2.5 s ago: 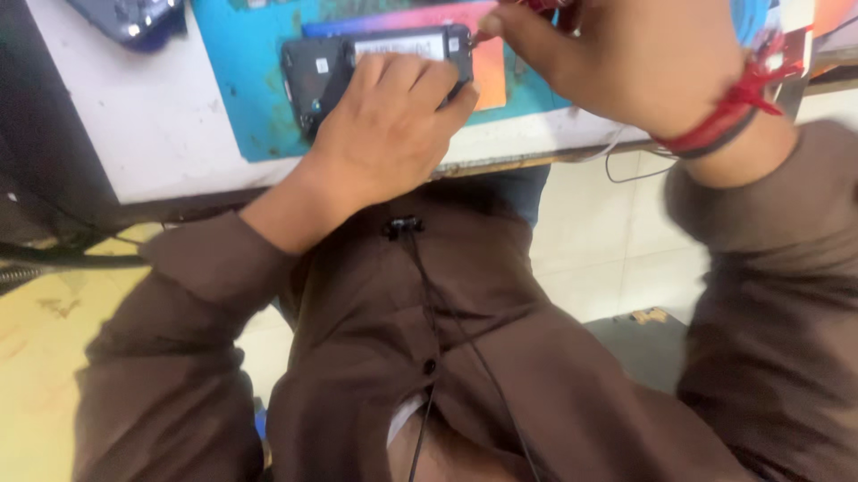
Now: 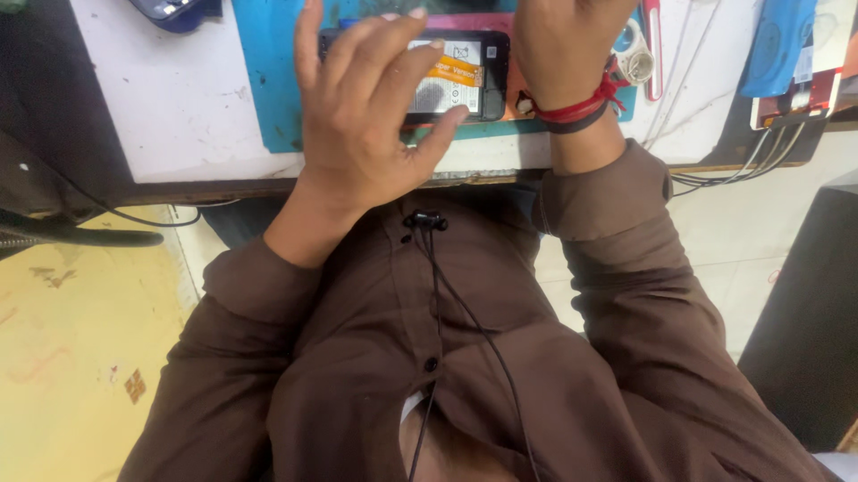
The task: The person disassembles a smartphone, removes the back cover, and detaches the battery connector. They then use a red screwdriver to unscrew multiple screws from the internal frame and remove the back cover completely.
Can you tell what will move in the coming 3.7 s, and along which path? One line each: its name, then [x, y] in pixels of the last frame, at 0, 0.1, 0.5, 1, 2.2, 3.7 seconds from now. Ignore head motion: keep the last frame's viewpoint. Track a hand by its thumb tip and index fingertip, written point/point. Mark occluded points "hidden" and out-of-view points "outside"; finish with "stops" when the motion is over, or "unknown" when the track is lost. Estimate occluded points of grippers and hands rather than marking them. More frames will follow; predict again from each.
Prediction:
red precision screwdriver: hidden hidden [523, 42] [529, 57] [534, 85] [537, 80]
left hand: [443, 111]/[427, 55] [435, 100]/[419, 49] [433, 92]/[435, 69] [432, 102]/[431, 81] [450, 135]/[437, 49] [450, 131]/[436, 47]

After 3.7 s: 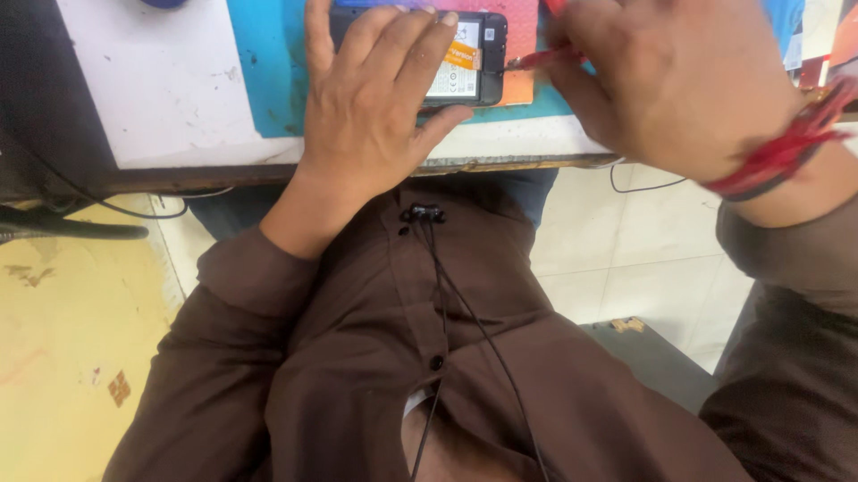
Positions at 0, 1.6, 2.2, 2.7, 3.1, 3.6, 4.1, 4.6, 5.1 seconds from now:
red precision screwdriver: [547, 59] hidden [525, 26] [543, 43] [557, 58] [544, 65] [509, 86] stops
left hand: [453, 114]/[441, 25] [434, 63]/[416, 9] [425, 62]/[427, 51] [449, 87]/[444, 40] [448, 98]/[444, 2] [448, 93]/outside [448, 97]/[441, 2] [447, 96]/outside [449, 95]/outside
right hand: [555, 69]/[587, 54] outside [537, 20]/outside [534, 57]/outside [554, 66]/[596, 20] [527, 77]/[558, 55] [533, 95]/[576, 84] [533, 98]/[569, 94] [526, 100]/[566, 98]

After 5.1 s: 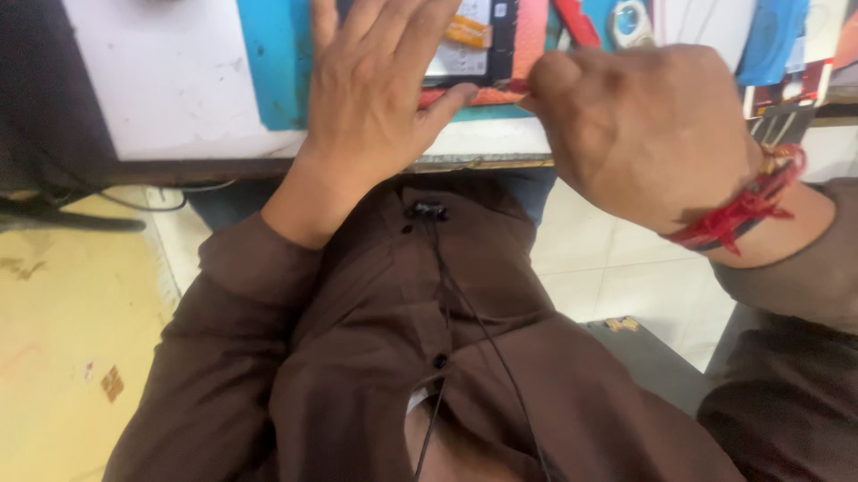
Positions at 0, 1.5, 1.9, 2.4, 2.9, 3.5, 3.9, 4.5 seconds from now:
red precision screwdriver: [517, 86] hidden outside [515, 16] [505, 2] [476, 57] [442, 80] [448, 81]
black smartphone with exposed battery: [426, 39] [457, 35] stops
left hand: [458, 92]/outside [446, 86]/outside [428, 51]/[414, 30] [411, 52]/[407, 51] [447, 87]/outside [458, 97]/outside [451, 91]/outside [460, 89]/outside
right hand: [538, 96]/[578, 95] outside outside [508, 24]/outside [506, 12]/outside [475, 67]/[494, 20] [449, 72]/[467, 48] [457, 98]/[518, 81]

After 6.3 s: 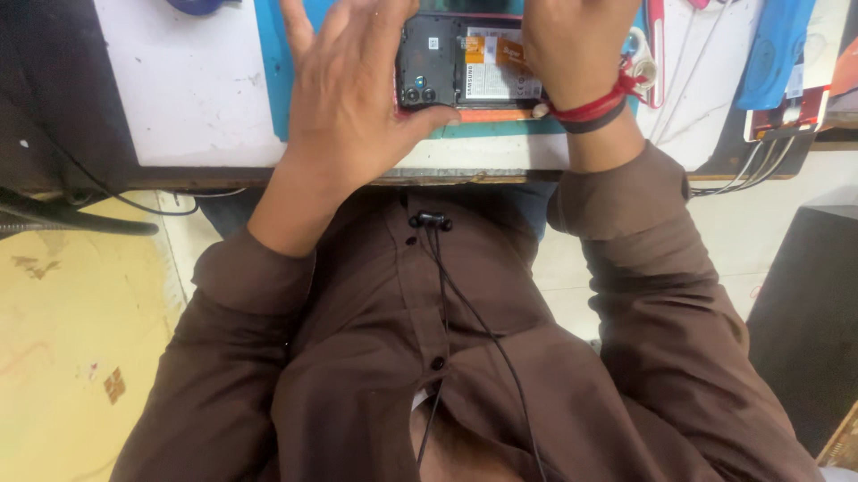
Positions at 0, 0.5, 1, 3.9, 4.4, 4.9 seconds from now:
red precision screwdriver: hidden [494, 11] [506, 26] hidden hidden hidden
left hand: [448, 120]/outside [426, 77]/[412, 43] [405, 73]/[405, 70] [443, 115]/[384, 0] [447, 116]/outside [414, 58]/[388, 11]
right hand: [576, 3]/[559, 2] outside [514, 16]/outside unknown

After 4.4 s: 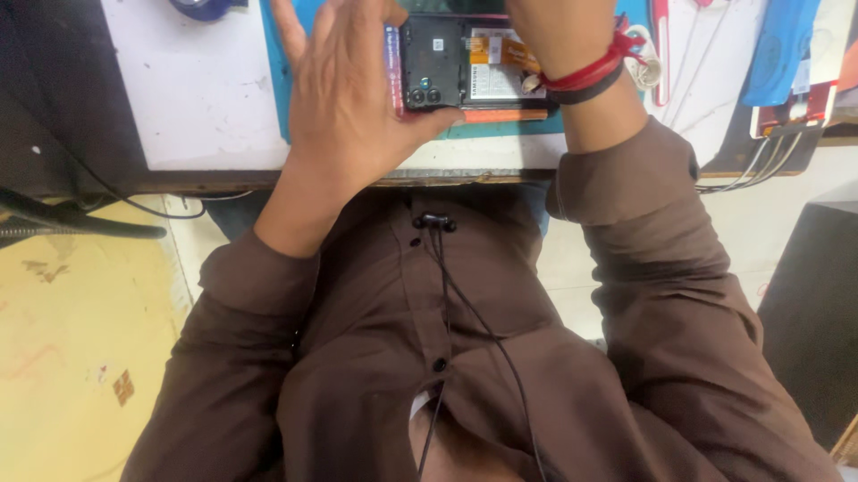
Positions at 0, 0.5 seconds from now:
left hand: [448, 119]/outside [415, 63]/[388, 18]

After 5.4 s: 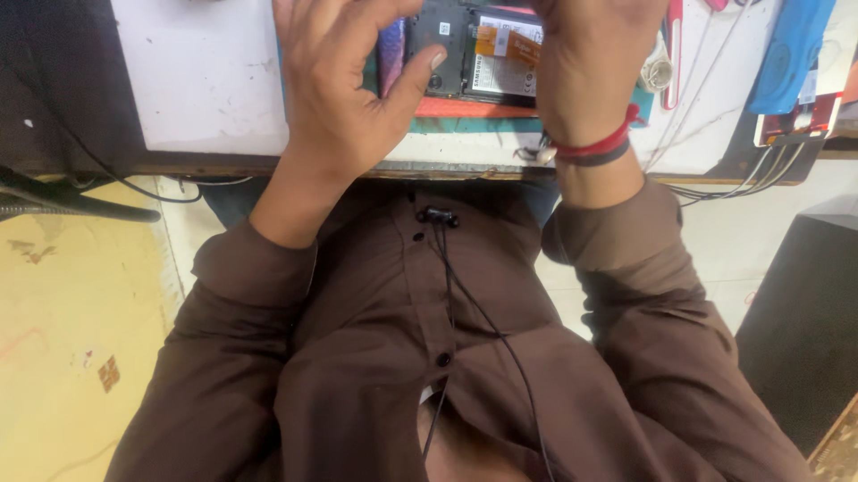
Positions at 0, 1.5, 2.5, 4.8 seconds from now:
left hand: [427, 53]/[413, 10] [459, 107]/outside [431, 92]/outside [429, 45]/[410, 4]
right hand: outside [471, 76]/[486, 31] [456, 92]/[477, 77] [547, 2]/[538, 4]

